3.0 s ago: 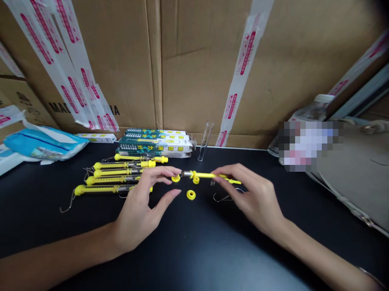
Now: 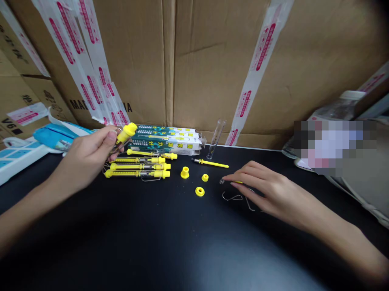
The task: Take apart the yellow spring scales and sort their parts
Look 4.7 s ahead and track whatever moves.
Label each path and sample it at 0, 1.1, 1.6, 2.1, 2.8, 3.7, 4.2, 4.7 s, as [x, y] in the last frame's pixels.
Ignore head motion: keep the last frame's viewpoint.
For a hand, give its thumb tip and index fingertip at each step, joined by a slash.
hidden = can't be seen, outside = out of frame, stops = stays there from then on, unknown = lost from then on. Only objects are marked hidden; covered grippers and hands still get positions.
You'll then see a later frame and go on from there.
yellow spring scale: [119, 145] [169, 204] [170, 209] stops
small yellow adjusting nut: [132, 128] [210, 203] [213, 208] [213, 210] stops
U-shaped metal wire handle: [119, 134] hidden hidden [200, 212] stops
left hand: [122, 134]/[124, 150] [198, 213]/[193, 199] [201, 217]/[200, 204] [202, 217]/[201, 206] [200, 217]/[199, 208] stops
right hand: [236, 185]/[221, 180] [207, 196]/[202, 202] [209, 205]/[216, 224] [208, 209]/[214, 223] [205, 222]/[211, 217] [205, 221]/[210, 208] [209, 210]/[211, 223] [206, 217]/[212, 219]

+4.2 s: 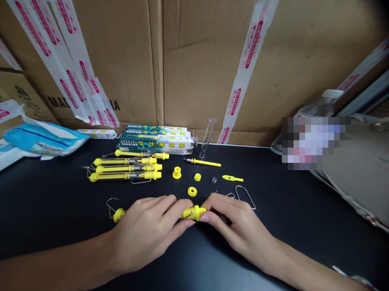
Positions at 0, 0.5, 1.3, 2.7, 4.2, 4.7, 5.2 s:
small yellow adjusting nut: [202, 213] [202, 213] [203, 211] [204, 206] stops
U-shaped metal wire handle: [188, 216] [187, 216] [188, 215] [183, 215] [187, 209] [188, 208] [189, 217]
left hand: [192, 221]/[190, 211] [191, 220]/[191, 211] [192, 219]/[190, 210] [188, 212]/[189, 204] [188, 216]/[186, 202] [190, 216]/[185, 203] [185, 213]/[185, 204]
right hand: [200, 213]/[203, 225] [198, 219]/[204, 220] [200, 213]/[204, 218] [201, 204]/[205, 212] [204, 213]/[203, 197] [206, 209]/[207, 212] [203, 210]/[204, 205]

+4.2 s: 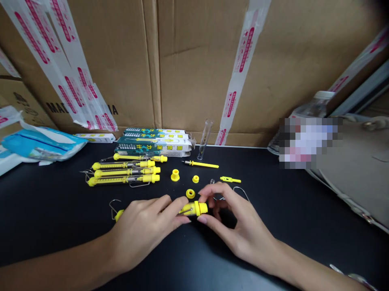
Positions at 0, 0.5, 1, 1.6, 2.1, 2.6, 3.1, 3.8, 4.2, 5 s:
small yellow adjusting nut: [204, 208] [204, 209] [203, 207] [203, 209] [201, 208] [202, 208] [202, 207] [202, 207] [202, 206] [202, 184]
U-shaped metal wire handle: [185, 212] [186, 211] [187, 219] [185, 221] [184, 221] [184, 219] stops
left hand: [186, 218]/[184, 204] [188, 218]/[183, 206] [183, 215]/[184, 207] [182, 213]/[183, 205] [181, 212]/[180, 208] [181, 213]/[178, 211] [181, 211]/[178, 209] stops
right hand: [201, 215]/[201, 199] [203, 211]/[204, 214] [200, 212]/[201, 207] [198, 214]/[201, 203] [199, 213]/[203, 213] [197, 220]/[201, 210] [197, 213]/[196, 205] [200, 210]/[194, 205] [201, 207]/[196, 206] [205, 186]/[201, 180]

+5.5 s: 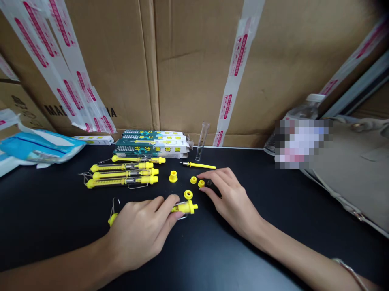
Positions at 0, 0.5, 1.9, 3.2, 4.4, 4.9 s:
yellow spring scale: [154, 213] [155, 214] [165, 204] [162, 209] [153, 213] [155, 215]
U-shaped metal wire handle: [182, 218] [182, 218] [186, 217] [190, 216] [181, 203] [188, 202]
left hand: [179, 212]/[178, 204] [179, 212]/[175, 207] [176, 207]/[183, 197] [176, 218]/[178, 231] [184, 219]/[181, 207] [191, 228]/[182, 212]
right hand: [204, 186]/[199, 180] [201, 184]/[194, 180] [193, 215]/[188, 196] [196, 211]/[194, 221] [191, 227]/[193, 211] [190, 229]/[191, 224]

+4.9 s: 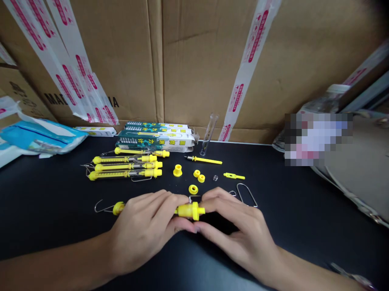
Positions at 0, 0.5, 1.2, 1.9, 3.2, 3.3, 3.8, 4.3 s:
yellow spring scale: [159, 210] [162, 215] [162, 218] [163, 214] [159, 213] [159, 213] [155, 212] [154, 213]
U-shaped metal wire handle: [194, 197] [200, 211] [211, 222] [211, 216] [208, 211] [208, 211] [205, 212] [207, 214]
left hand: [199, 225]/[188, 207] [206, 240]/[190, 219] [202, 238]/[187, 220] [194, 223]/[191, 214] [193, 217]/[181, 221] [192, 217]/[181, 221] [186, 214]/[180, 219] [187, 214]/[178, 219]
right hand: [196, 225]/[198, 220] [199, 206]/[203, 221] [203, 203]/[224, 227] [206, 193]/[224, 223] [206, 196]/[228, 217] [206, 194]/[226, 217] [195, 195]/[210, 215] [197, 195]/[209, 217]

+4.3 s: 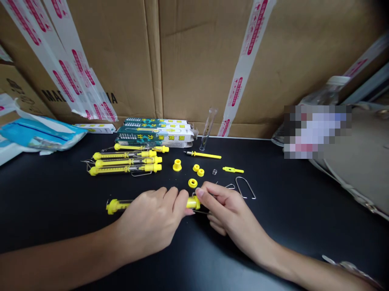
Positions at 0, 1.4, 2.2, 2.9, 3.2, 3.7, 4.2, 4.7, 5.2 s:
U-shaped metal wire handle: [205, 205] [202, 190] [204, 196] [204, 197] [205, 197] [214, 177] [234, 164] [247, 183] [248, 186]
left hand: [187, 206]/[178, 211] [186, 204]/[182, 201] [185, 207]/[184, 205] [185, 210]/[185, 207] [187, 210]/[186, 203] [185, 205]/[184, 198] [192, 208]/[186, 200] [190, 208]/[183, 202] [192, 210]/[185, 203]
right hand: [196, 187]/[207, 208] [197, 204]/[201, 218] [203, 212]/[205, 224] [205, 213]/[207, 227] [204, 211]/[209, 223] [216, 192]/[208, 197] [245, 171]/[239, 171] [252, 186]/[254, 187] [253, 190]/[242, 179]

